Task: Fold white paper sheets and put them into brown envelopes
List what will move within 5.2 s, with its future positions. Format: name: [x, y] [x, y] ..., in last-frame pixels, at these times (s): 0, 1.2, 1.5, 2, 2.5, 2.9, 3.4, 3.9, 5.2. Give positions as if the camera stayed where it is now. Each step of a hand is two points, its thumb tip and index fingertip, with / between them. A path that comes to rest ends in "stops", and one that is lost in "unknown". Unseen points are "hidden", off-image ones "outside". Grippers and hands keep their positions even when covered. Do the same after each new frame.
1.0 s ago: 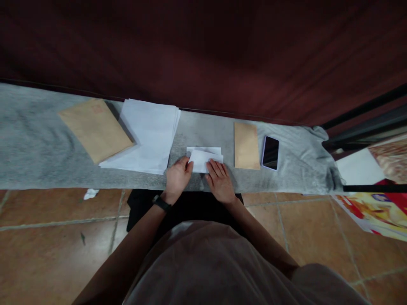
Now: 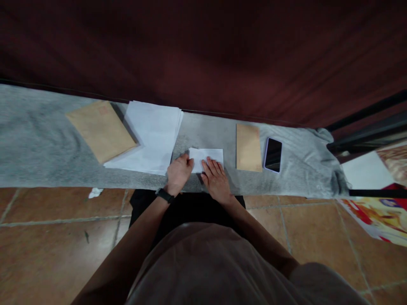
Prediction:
left hand: [191, 160]/[189, 162] [191, 159]/[187, 160] [190, 159]/[187, 159] [190, 159]/[187, 160] [191, 159]/[187, 160] [191, 159]/[187, 160] [190, 159]/[186, 160] [198, 165]/[198, 156] [202, 179]/[201, 162]
right hand: [203, 175]/[202, 162] [204, 171]/[204, 159] [204, 171]/[205, 159] [205, 171]/[206, 159] [205, 170]/[204, 160] [207, 171]/[204, 161] [208, 170]/[205, 161] [208, 170]/[207, 159] [209, 166]/[211, 154]

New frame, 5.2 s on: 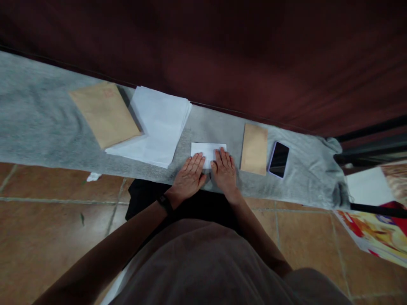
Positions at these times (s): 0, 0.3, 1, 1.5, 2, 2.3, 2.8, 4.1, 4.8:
folded white paper sheet: [209, 154] [209, 154] [207, 153] [210, 155] [209, 149] [210, 162] [208, 160] [216, 149] [211, 159]
left hand: [204, 176]/[205, 159] [208, 168]/[208, 153] [204, 162]/[201, 147] [204, 162]/[198, 145] [197, 163]/[188, 141] [206, 176]/[209, 161] [209, 170]/[210, 156] [202, 157]/[211, 145] [199, 176]/[207, 166]
right hand: [213, 164]/[216, 152] [213, 164]/[217, 151] [209, 159]/[210, 146] [213, 153]/[214, 143] [224, 160]/[217, 158] [221, 177]/[213, 173] [213, 168]/[212, 156] [229, 151]/[222, 149] [218, 174]/[213, 164]

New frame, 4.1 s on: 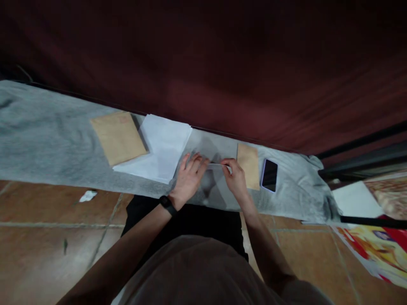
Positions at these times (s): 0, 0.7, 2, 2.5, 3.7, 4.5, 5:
folded white paper sheet: [214, 165] [210, 175] stops
left hand: [202, 172]/[209, 162] [199, 190]/[206, 182] [201, 186]/[202, 172] [202, 186]/[202, 172] [203, 189]/[204, 175] [200, 180]/[200, 169] [198, 178]/[198, 169]
right hand: [225, 167]/[219, 166] [216, 188]/[211, 180] [221, 172]/[218, 171] [221, 171]/[217, 170] [213, 187]/[216, 175] stops

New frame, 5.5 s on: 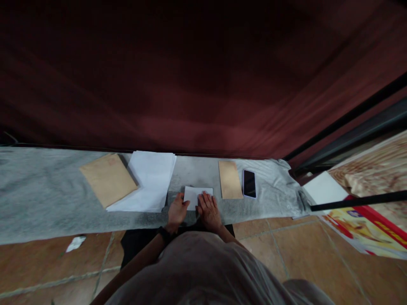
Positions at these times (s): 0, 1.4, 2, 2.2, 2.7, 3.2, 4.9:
brown envelope: [109, 179] [109, 179] [109, 179] [109, 179] [109, 179] [109, 179] [134, 189]
left hand: [187, 201]/[185, 196] [190, 207]/[196, 195] [190, 210]/[198, 197] [191, 210]/[197, 197] [185, 205]/[188, 194] [187, 198]/[183, 185] [150, 205]/[141, 210]
right hand: [199, 207]/[200, 196] [200, 207]/[200, 196] [203, 204]/[204, 191] [198, 205]/[197, 194] [203, 204]/[207, 192] [205, 204]/[208, 193] [191, 201]/[190, 195]

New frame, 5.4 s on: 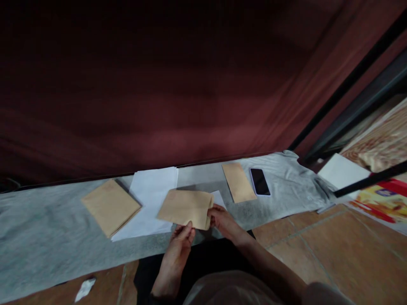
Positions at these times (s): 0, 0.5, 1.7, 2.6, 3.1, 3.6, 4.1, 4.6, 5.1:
brown envelope: [185, 208] [195, 212] [212, 228] [214, 229] [182, 227] [182, 229] [186, 225] [189, 220] [203, 213]
right hand: [205, 211]/[202, 212] [216, 208]/[215, 212] unknown

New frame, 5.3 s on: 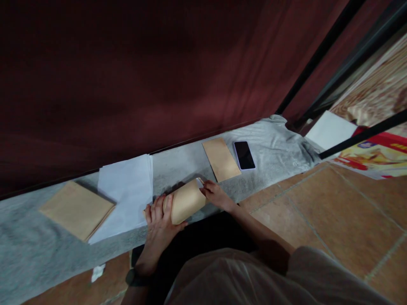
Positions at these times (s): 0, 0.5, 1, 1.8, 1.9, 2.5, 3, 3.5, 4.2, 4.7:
brown envelope: [178, 205] [180, 203] [183, 189] [178, 184] [178, 182] [180, 184] stops
left hand: [186, 218]/[171, 196] [188, 216]/[173, 194] [180, 211]/[155, 195] [182, 192]/[178, 189] [180, 190]/[176, 184] [187, 179]/[182, 167] [191, 176]/[190, 164] [192, 214]/[191, 201] [189, 214]/[194, 206] [193, 220]/[190, 205]
right hand: [200, 190]/[200, 196] [201, 192]/[200, 182] [203, 184]/[202, 187] [200, 193]/[200, 189] [205, 189]/[204, 185] [197, 202]/[189, 196] [197, 203]/[189, 196] [199, 205]/[191, 197] [197, 213]/[186, 205] [203, 213]/[194, 203]

